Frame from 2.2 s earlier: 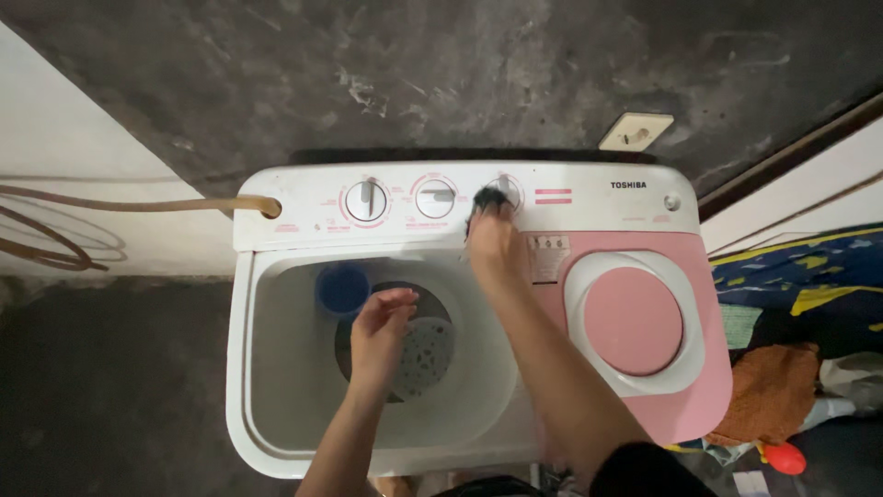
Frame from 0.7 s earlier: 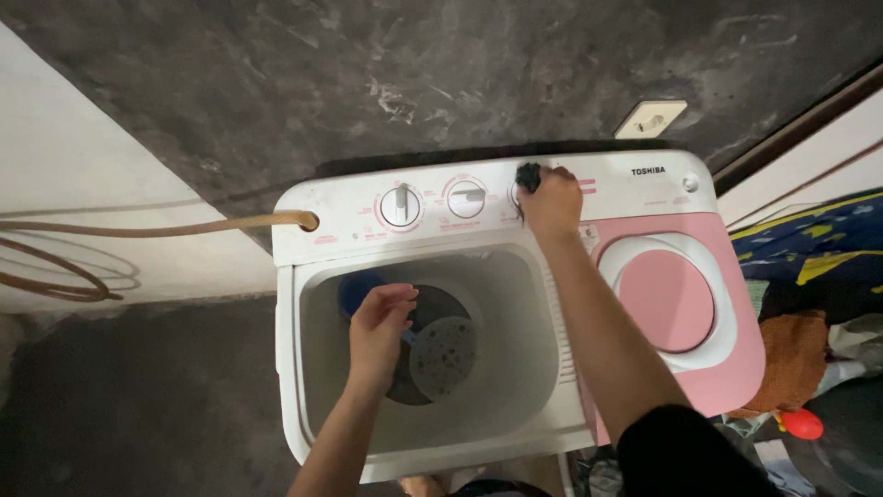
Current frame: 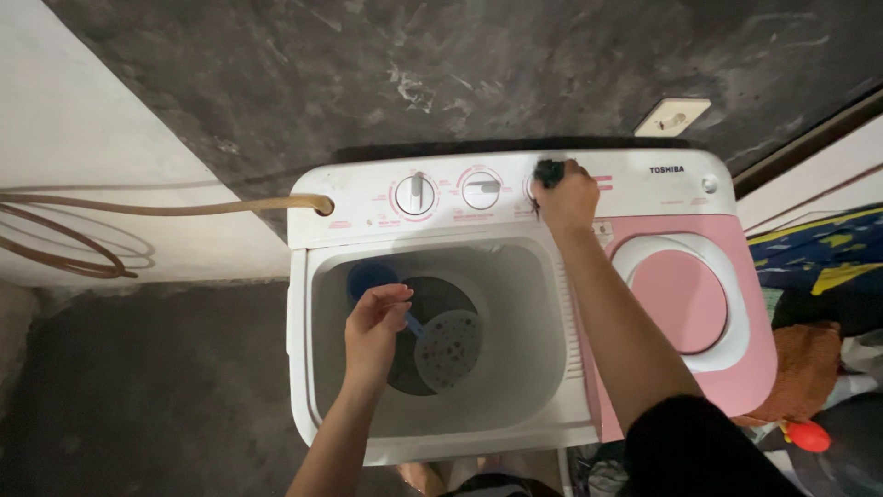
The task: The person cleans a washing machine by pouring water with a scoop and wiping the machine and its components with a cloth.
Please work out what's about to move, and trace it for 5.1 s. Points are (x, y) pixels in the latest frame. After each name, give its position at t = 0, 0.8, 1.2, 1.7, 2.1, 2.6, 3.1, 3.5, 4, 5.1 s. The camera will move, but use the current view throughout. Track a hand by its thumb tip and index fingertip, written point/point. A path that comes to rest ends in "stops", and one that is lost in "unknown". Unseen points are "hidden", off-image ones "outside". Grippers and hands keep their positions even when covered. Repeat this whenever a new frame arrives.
dark green cleaning cloth: (548, 174) (498, 178) (481, 185) (501, 202) (443, 199) (434, 232) (350, 191) (304, 179) (365, 187) (302, 257)
left hand: (401, 307)/(403, 292) (393, 312)/(395, 301) (368, 317)/(369, 304) (398, 308)/(402, 294) (390, 310)/(393, 297) (344, 313)/(350, 299) (233, 279)/(230, 259) (289, 265)/(286, 234) (288, 230)/(281, 208) (276, 271)/(268, 250)
right hand: (538, 178)/(561, 171) (507, 198)/(498, 181) (489, 196)/(478, 189) (497, 211)/(502, 192) (450, 230)/(442, 206) (449, 250)/(436, 235) (363, 196)/(348, 184) (323, 171)/(299, 163) (388, 200)/(363, 184) (316, 275)/(302, 255)

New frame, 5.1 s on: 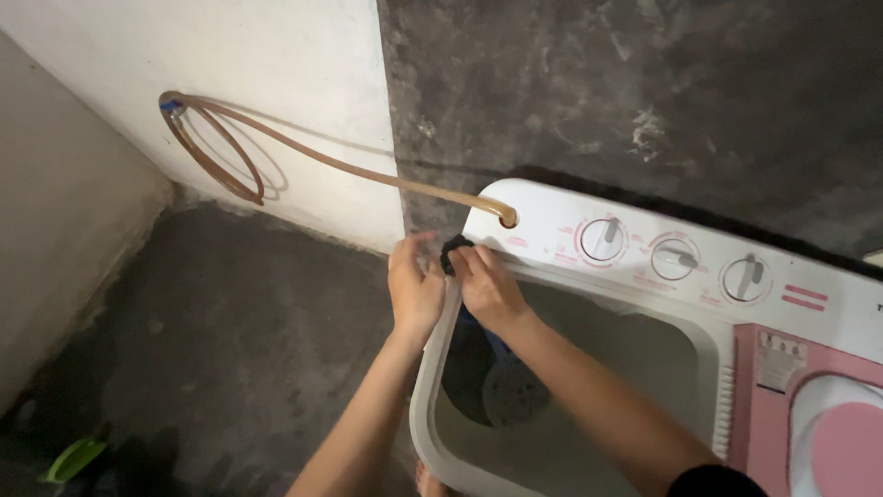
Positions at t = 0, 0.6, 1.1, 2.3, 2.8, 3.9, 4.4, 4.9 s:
dark green cleaning cloth: (454, 253) (521, 257) (506, 245) (566, 253) (553, 218) (557, 235) (514, 250) (474, 266)
left hand: (431, 258)/(431, 236) (421, 263)/(418, 242) (424, 269)/(420, 249) (425, 289)/(426, 269) (437, 280)/(440, 261) (427, 285)/(429, 268) (431, 281)/(430, 266) (419, 284)/(418, 271)
right hand: (460, 275)/(455, 251) (523, 274)/(515, 258) (513, 270)/(506, 243) (567, 270)/(559, 253) (561, 229)/(556, 210) (564, 251)/(552, 235) (524, 274)/(506, 258) (472, 287)/(468, 264)

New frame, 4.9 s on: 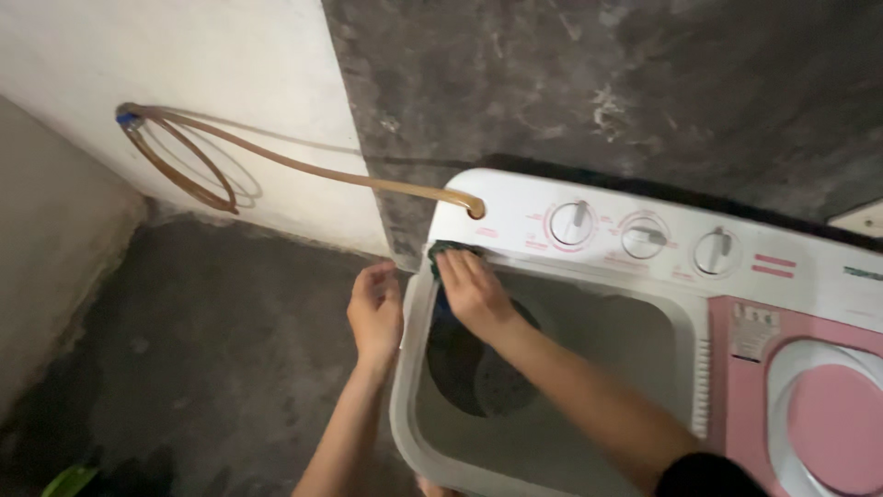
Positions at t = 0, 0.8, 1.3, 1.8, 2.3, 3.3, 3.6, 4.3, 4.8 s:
dark green cleaning cloth: (446, 254) (476, 250) (500, 245) (451, 236) (545, 189) (598, 216) (565, 185) (558, 192) (571, 185)
left hand: (392, 277)/(391, 263) (375, 293)/(373, 277) (430, 263)/(430, 247) (381, 285)/(380, 273) (416, 273)/(417, 259) (413, 282)/(412, 268) (414, 290)/(413, 273) (426, 273)/(425, 257) (448, 267)/(448, 250)
right hand: (445, 276)/(439, 253) (459, 276)/(464, 264) (484, 281)/(488, 271) (447, 258)/(442, 239) (525, 216)/(536, 188) (625, 221)/(602, 210) (586, 182)/(556, 176) (584, 199)/(556, 197) (588, 196)/(560, 187)

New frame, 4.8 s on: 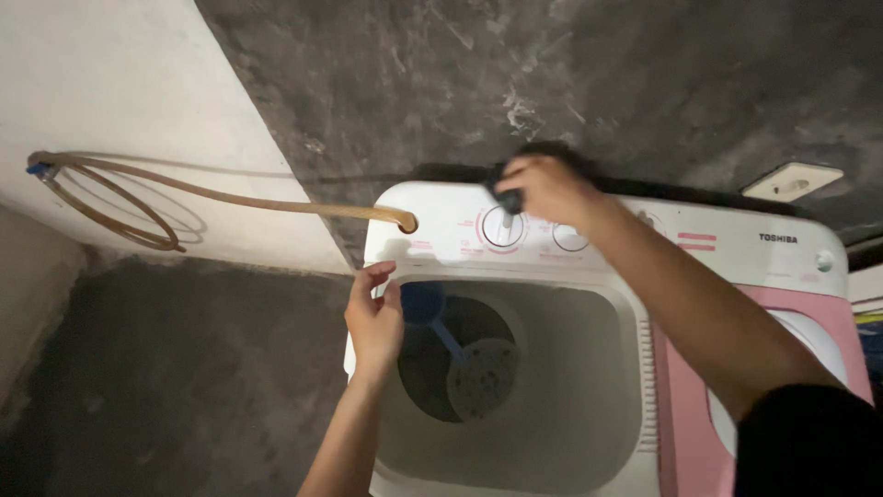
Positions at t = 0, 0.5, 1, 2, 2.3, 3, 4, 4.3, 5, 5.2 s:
dark green cleaning cloth: (505, 189) (450, 186) (530, 187) (468, 252) (471, 237) hidden (453, 233) (484, 245) (495, 234) (499, 245)
left hand: (392, 285)/(391, 267) (425, 243)/(423, 222) (435, 233)/(429, 206) (433, 283)/(427, 261) (430, 282)/(424, 260) (419, 280)/(409, 257) (455, 242)/(444, 239) (473, 242)/(463, 225) (498, 215)/(495, 212) (491, 229)/(492, 226)
right hand: (522, 198)/(495, 191) (469, 194)/(443, 172) (544, 211)/(521, 192) (484, 277)/(468, 263) (478, 242)/(470, 236) (511, 273)/(502, 272) (466, 273)/(463, 239) (522, 252)/(529, 241) (524, 232)/(526, 216) (514, 231)/(517, 218)

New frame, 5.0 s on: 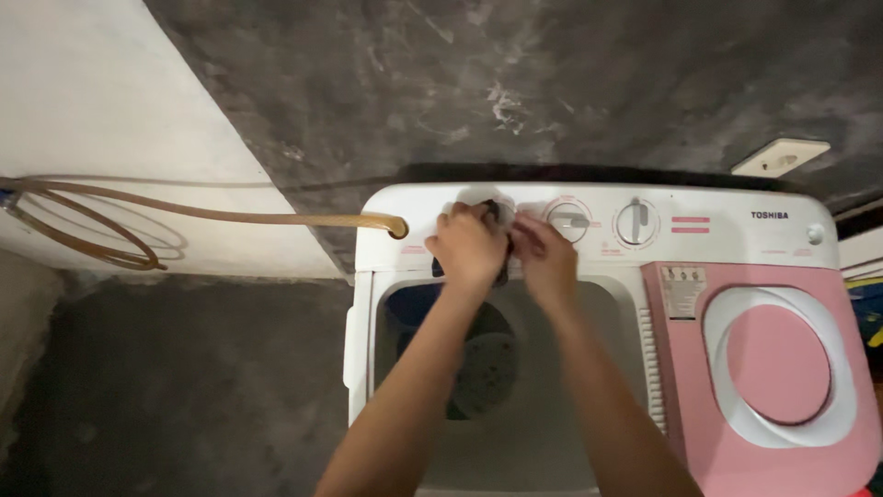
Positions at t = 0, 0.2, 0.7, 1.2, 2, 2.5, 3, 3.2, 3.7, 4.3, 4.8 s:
dark green cleaning cloth: (487, 235) (491, 246) (494, 237) (494, 246) (500, 258) (514, 283) (522, 287) (508, 253) (497, 247) (593, 244) (588, 256)
left hand: (489, 216)/(486, 211) (483, 230)/(483, 226) (494, 222)/(494, 220) (488, 219)/(485, 224) (488, 236)/(483, 235) (514, 285)/(508, 288) (516, 291)/(516, 275) (472, 270)/(478, 256) (476, 250)/(484, 225) (460, 280)/(460, 252) (479, 272)/(479, 242)
right hand: (517, 231)/(518, 214) (507, 231)/(508, 217) (513, 232)/(509, 219) (507, 233)/(509, 223) (508, 232)/(510, 221) (509, 235)/(514, 222) (530, 292)/(531, 279) (525, 237)/(532, 232) (506, 226)/(506, 215) (589, 249)/(592, 232) (588, 245)/(591, 237)

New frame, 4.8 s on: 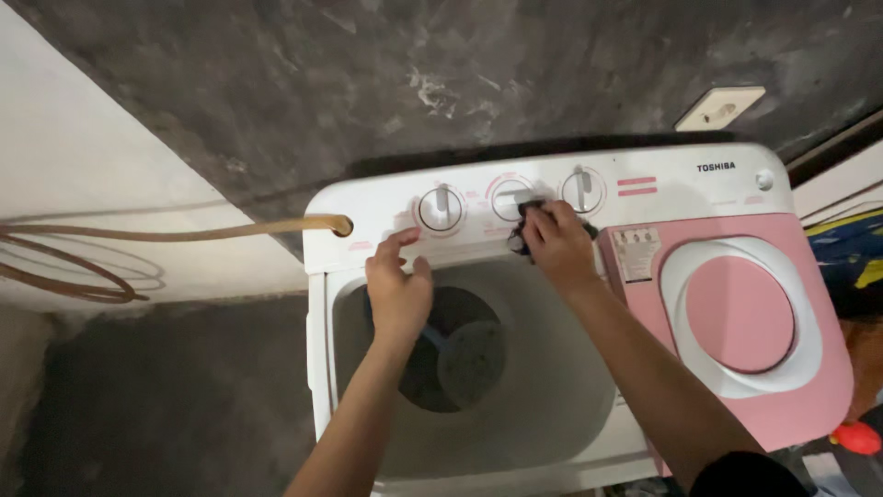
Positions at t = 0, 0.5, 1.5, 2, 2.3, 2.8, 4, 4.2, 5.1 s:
dark green cleaning cloth: (531, 228) (518, 222) (522, 192) (534, 215) (514, 209) (535, 214) (538, 166) (541, 169) (664, 178)
left hand: (420, 259)/(416, 229) (463, 250)/(461, 218) (475, 274)/(476, 235) (474, 278)/(472, 241) (472, 273)/(463, 246) (468, 275)/(464, 244) (474, 256)/(468, 227) (500, 251)/(493, 221) (521, 264)/(508, 238)
right hand: (529, 218)/(531, 209) (471, 245)/(488, 210) (499, 188)/(491, 186) (548, 203)/(546, 189) (486, 235)/(489, 212) (505, 241)/(506, 220) (529, 188)/(514, 168) (555, 185)/(533, 163) (664, 217)/(651, 190)

